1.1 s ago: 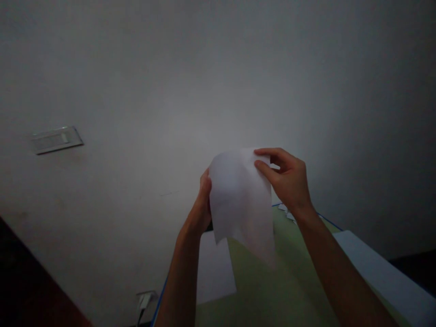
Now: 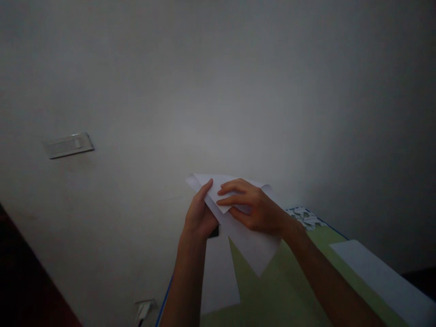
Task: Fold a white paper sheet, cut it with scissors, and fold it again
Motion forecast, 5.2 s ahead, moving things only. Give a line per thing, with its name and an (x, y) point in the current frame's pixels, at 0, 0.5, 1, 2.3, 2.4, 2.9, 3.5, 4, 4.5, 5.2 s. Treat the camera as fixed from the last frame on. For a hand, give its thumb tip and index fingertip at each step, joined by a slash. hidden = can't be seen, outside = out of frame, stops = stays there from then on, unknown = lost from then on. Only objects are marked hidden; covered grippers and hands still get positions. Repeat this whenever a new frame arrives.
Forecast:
white paper sheet: (242, 227) (229, 208) (238, 195) (239, 197) (237, 196) (244, 193) (237, 205) (243, 203) (237, 204) (229, 207)
left hand: (215, 180)/(224, 182) (221, 182)/(225, 180) (226, 193)/(226, 190) (218, 186)/(215, 181) (217, 186)/(215, 181) (227, 194)/(226, 190) (226, 184)/(226, 180) (232, 196)/(223, 184) (209, 177)/(227, 181) (223, 188)/(222, 185)
right hand: (231, 207)/(216, 207) (235, 195)/(221, 185) (263, 167)/(256, 165) (260, 171)/(252, 159) (257, 173)/(260, 153) (262, 175)/(258, 169) (253, 190)/(232, 184) (257, 175)/(246, 165) (253, 190)/(232, 185) (235, 209)/(224, 195)

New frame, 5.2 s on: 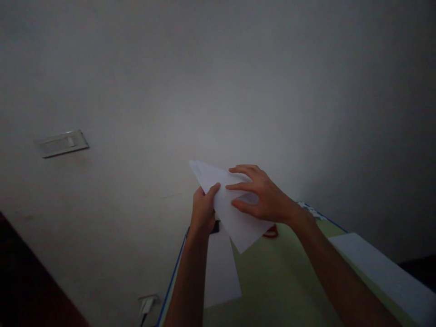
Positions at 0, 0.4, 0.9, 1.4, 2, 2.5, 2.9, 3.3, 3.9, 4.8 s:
white paper sheet: (229, 202) (218, 185) (215, 178) (239, 198) (240, 203) (240, 203) (240, 204) (241, 204) stops
left hand: (222, 183)/(221, 180) (212, 186)/(207, 186) (204, 174)/(207, 180) (201, 174)/(200, 170) (198, 172)/(199, 170) (195, 171)/(198, 170) (194, 170)/(198, 169) (188, 171)/(197, 171) (184, 171)/(191, 174) (182, 173)/(187, 175)
right hand: (235, 203)/(224, 190) (225, 209)/(210, 200) (226, 190)/(225, 191) (242, 188)/(247, 189) (249, 188)/(243, 185) (249, 188)/(246, 187) (248, 188)/(246, 190) stops

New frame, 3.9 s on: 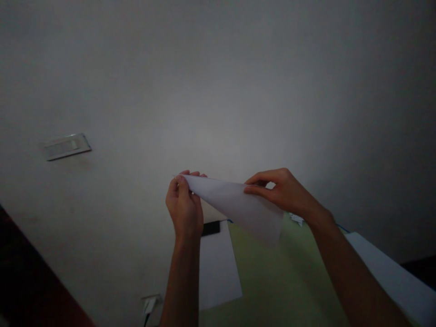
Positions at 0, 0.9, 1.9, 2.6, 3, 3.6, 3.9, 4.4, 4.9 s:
white paper sheet: (240, 204) (241, 207) (245, 209) (242, 210) (241, 208) (244, 207) (244, 207) (243, 206) (248, 212)
left hand: (180, 172)/(188, 175) (178, 174)/(184, 176) (173, 177)/(177, 181) (166, 180)/(173, 184) (168, 177)/(182, 178) (200, 176)/(202, 177) (200, 175)/(200, 179) (188, 174)/(199, 179) (189, 173)/(196, 181)

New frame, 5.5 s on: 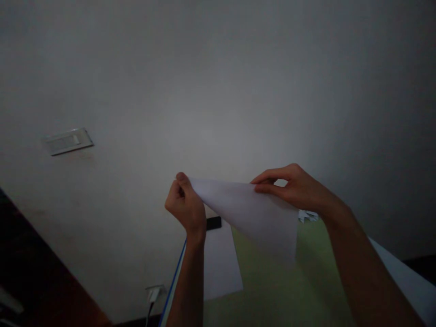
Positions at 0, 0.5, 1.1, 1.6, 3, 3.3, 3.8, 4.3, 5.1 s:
white paper sheet: (253, 211) (258, 214) (262, 210) (275, 220) (279, 233) (279, 241) (256, 218) (247, 213) (248, 212)
left hand: (180, 174)/(190, 197) (187, 173)/(190, 199) (202, 174)/(202, 186) (227, 175)/(224, 178) (222, 173)/(221, 177) (214, 166)/(213, 172) (189, 166)/(186, 172) (180, 166)/(178, 174) (180, 166)/(177, 174)
right hand: (255, 188)/(251, 189) (256, 188)/(252, 189) (262, 185)/(262, 190) (247, 190)/(242, 166) (242, 188)/(241, 192) (238, 190)/(237, 195) (248, 196)/(245, 195) (252, 192)/(242, 185) (251, 190)/(243, 187)

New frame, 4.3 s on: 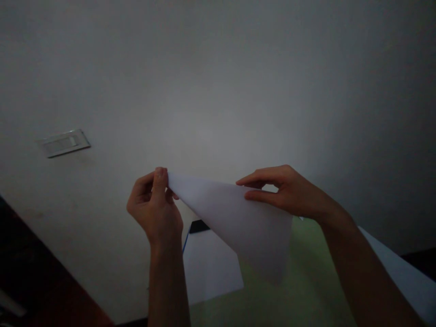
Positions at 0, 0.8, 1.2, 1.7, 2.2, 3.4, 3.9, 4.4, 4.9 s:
white paper sheet: (240, 218) (241, 217) (245, 215) (239, 206) (249, 226) (247, 213) (250, 206) (249, 202) (253, 203)
left hand: (166, 168)/(165, 177) (166, 168)/(165, 177) (167, 170)/(166, 176) (180, 168)/(186, 192) (182, 169)/(187, 193) (200, 170)/(198, 193) (213, 176)/(213, 192) (218, 179)/(217, 193) (222, 181)/(223, 195)
right hand: (245, 195)/(236, 187) (244, 193)/(236, 189) (248, 187)/(237, 186) (248, 180)/(239, 178) (248, 180)/(241, 179) (255, 170)/(248, 167) (256, 170)/(250, 166) (257, 168)/(253, 162) (260, 166)/(256, 161)

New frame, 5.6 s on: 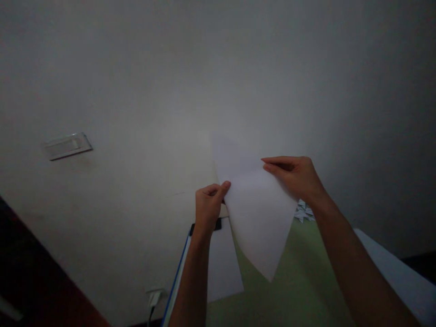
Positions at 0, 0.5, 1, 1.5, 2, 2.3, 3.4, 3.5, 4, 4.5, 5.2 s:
white paper sheet: (255, 200) (253, 188) (252, 192) (251, 188) (253, 187) (254, 184) (260, 175) (259, 175) (258, 176) (253, 186) (254, 192)
left hand: (231, 181)/(227, 198) (238, 186)/(237, 194) (229, 181)/(227, 195) (227, 182)/(224, 195) (225, 181)/(224, 194) (226, 182)/(225, 190) (228, 186)/(226, 198) (226, 185)/(225, 197) (226, 184)/(218, 203) (226, 183)/(226, 194) (223, 179)/(226, 187)
right hand: (263, 166)/(262, 161) (266, 165)/(266, 159) (267, 164)/(266, 159) (268, 164)/(268, 158) (269, 163)/(269, 158) (270, 162)/(270, 157) (283, 156)/(285, 151) (282, 157)/(284, 151) (282, 157)/(283, 152) (271, 161)/(270, 157) (269, 164)/(266, 160)

